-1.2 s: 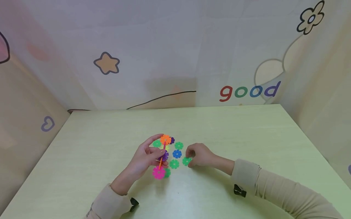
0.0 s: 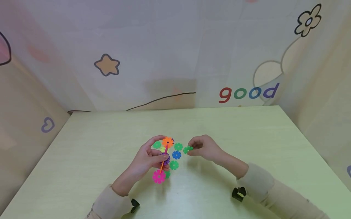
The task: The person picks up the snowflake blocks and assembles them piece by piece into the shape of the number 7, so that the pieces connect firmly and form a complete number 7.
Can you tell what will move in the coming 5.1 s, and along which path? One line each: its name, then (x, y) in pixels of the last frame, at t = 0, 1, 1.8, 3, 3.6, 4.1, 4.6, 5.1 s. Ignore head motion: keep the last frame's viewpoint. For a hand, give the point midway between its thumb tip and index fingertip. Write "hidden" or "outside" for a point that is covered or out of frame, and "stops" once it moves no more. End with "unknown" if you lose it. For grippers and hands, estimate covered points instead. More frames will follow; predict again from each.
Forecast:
multicolored snowflake block assembly: (164, 159) (168, 161) (169, 162) (167, 161) (154, 159) (149, 158) stops
green snowflake block: (188, 150) (184, 145) (183, 147) (179, 146) (165, 144) (159, 142) stops
left hand: (170, 144) (174, 145) (176, 148) (172, 146) (161, 144) (154, 143) stops
right hand: (188, 149) (184, 145) (184, 146) (183, 146) (185, 142) (183, 140) (181, 141) (180, 144)

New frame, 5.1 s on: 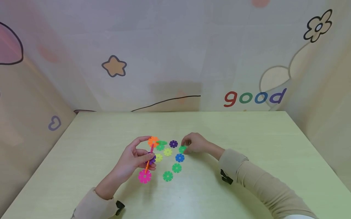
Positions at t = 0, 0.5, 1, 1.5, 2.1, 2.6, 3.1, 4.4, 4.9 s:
multicolored snowflake block assembly: (150, 158) (150, 158) (152, 158) (154, 159) (154, 160) (157, 161) (160, 162) (163, 164) (163, 164)
green snowflake block: (162, 143) (162, 143) (163, 143) (164, 144) (165, 144) (168, 144) (171, 146) (173, 148) (174, 147)
light green snowflake block: (183, 149) (185, 147) (187, 147) (189, 148) (190, 148) (187, 148) (182, 148) stops
left hand: (157, 144) (157, 144) (159, 144) (160, 144) (161, 145) (164, 146) (166, 147) (168, 149) (169, 149)
right hand: (184, 147) (186, 144) (188, 144) (190, 145) (191, 144) (188, 143) (183, 144) stops

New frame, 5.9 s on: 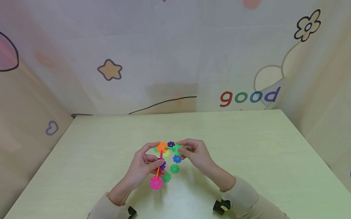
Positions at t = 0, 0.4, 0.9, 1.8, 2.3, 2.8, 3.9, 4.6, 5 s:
multicolored snowflake block assembly: (160, 164) (158, 163) (149, 160) (139, 153) (139, 154) (142, 156) (143, 156) (145, 158) (146, 160)
green snowflake block: (170, 148) (168, 147) (158, 143) (148, 137) (149, 138) (152, 139) (152, 140) (155, 141) (156, 143)
light green snowflake block: (178, 149) (175, 147) (166, 143) (156, 137) (156, 137) (159, 139) (161, 140) (163, 141) (165, 143)
blue snowflake block: (177, 159) (177, 159) (177, 159) (177, 159) (177, 159) (178, 158) (180, 154) (178, 147) (178, 145)
left hand: (166, 149) (164, 148) (155, 145) (145, 139) (145, 139) (148, 141) (149, 142) (151, 143) (152, 145)
right hand: (179, 144) (180, 142) (183, 143) (180, 150) (179, 154) (181, 156) (181, 151) (180, 145) (180, 143)

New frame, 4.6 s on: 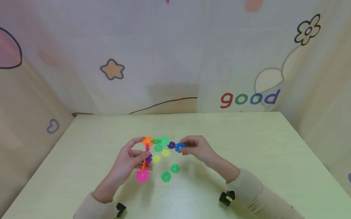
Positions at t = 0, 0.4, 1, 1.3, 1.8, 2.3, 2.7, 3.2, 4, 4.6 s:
multicolored snowflake block assembly: (146, 158) (148, 160) (149, 161) (150, 162) (147, 167) (148, 172) (148, 173) (150, 173) (142, 168) (137, 166)
green snowflake block: (156, 141) (158, 143) (159, 145) (160, 145) (158, 148) (156, 151) (156, 154) (157, 154) (148, 149) (144, 148)
light green snowflake block: (165, 141) (166, 143) (168, 145) (168, 145) (166, 149) (165, 152) (164, 154) (166, 155) (157, 149) (151, 146)
blue snowflake block: (180, 147) (180, 144) (179, 145) (178, 145) (176, 148) (174, 151) (174, 153) (174, 154) (165, 148) (159, 145)
left hand: (152, 143) (154, 145) (156, 146) (157, 147) (158, 148) (166, 151) (166, 152) (167, 154) (158, 148) (153, 146)
right hand: (181, 145) (181, 143) (179, 144) (179, 145) (177, 148) (175, 150) (175, 153) (174, 153) (178, 150) (178, 154)

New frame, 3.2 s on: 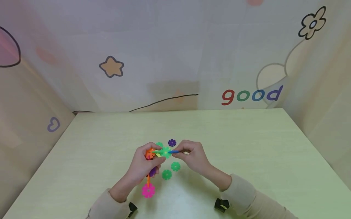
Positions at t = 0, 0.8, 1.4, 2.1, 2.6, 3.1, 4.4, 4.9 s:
multicolored snowflake block assembly: (150, 172) (142, 166) (137, 164) (137, 163) (137, 163) (138, 163) (143, 166) (144, 168)
green snowflake block: (157, 152) (148, 148) (144, 146) (143, 145) (144, 145) (145, 145) (150, 148) (151, 149)
light green snowflake block: (166, 153) (157, 147) (151, 145) (151, 144) (152, 143) (153, 144) (158, 147) (159, 148)
blue snowflake block: (174, 152) (165, 146) (159, 143) (159, 142) (159, 143) (161, 143) (166, 146) (167, 148)
light green snowflake block: (175, 166) (175, 166) (175, 166) (175, 166) (178, 166) (178, 162) (180, 148) (177, 147)
left hand: (167, 152) (158, 146) (153, 145) (153, 143) (153, 143) (154, 144) (159, 147) (160, 148)
right hand: (174, 152) (179, 148) (178, 153) (177, 160) (180, 161) (180, 158) (183, 145) (179, 145)

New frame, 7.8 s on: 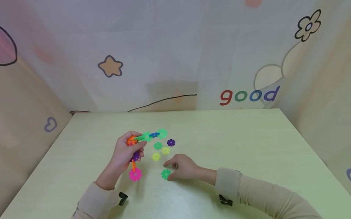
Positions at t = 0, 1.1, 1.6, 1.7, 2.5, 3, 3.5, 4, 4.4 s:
multicolored snowflake block assembly: (134, 157) (136, 158) (136, 161) (136, 161) (138, 167) (139, 169) (140, 170) stops
green snowflake block: (139, 139) (141, 140) (142, 142) (142, 143) (146, 148) (148, 150) (149, 152) stops
light green snowflake block: (147, 136) (149, 138) (150, 141) (150, 141) (154, 147) (156, 151) (157, 152) stops
blue snowflake block: (154, 134) (157, 136) (158, 139) (158, 140) (162, 147) (164, 150) (166, 152) (165, 154) (167, 155)
light green snowflake block: (162, 133) (165, 135) (166, 139) (166, 139) (170, 147) (172, 151) (174, 152) stops
green snowflake block: (166, 174) (172, 173) (175, 165) (176, 163) (186, 152) (185, 151) (183, 151) stops
left hand: (149, 137) (151, 139) (152, 141) (152, 141) (155, 147) (157, 150) (159, 151) stops
right hand: (169, 168) (174, 169) (177, 162) (178, 160) (187, 151) (187, 150) (185, 151) stops

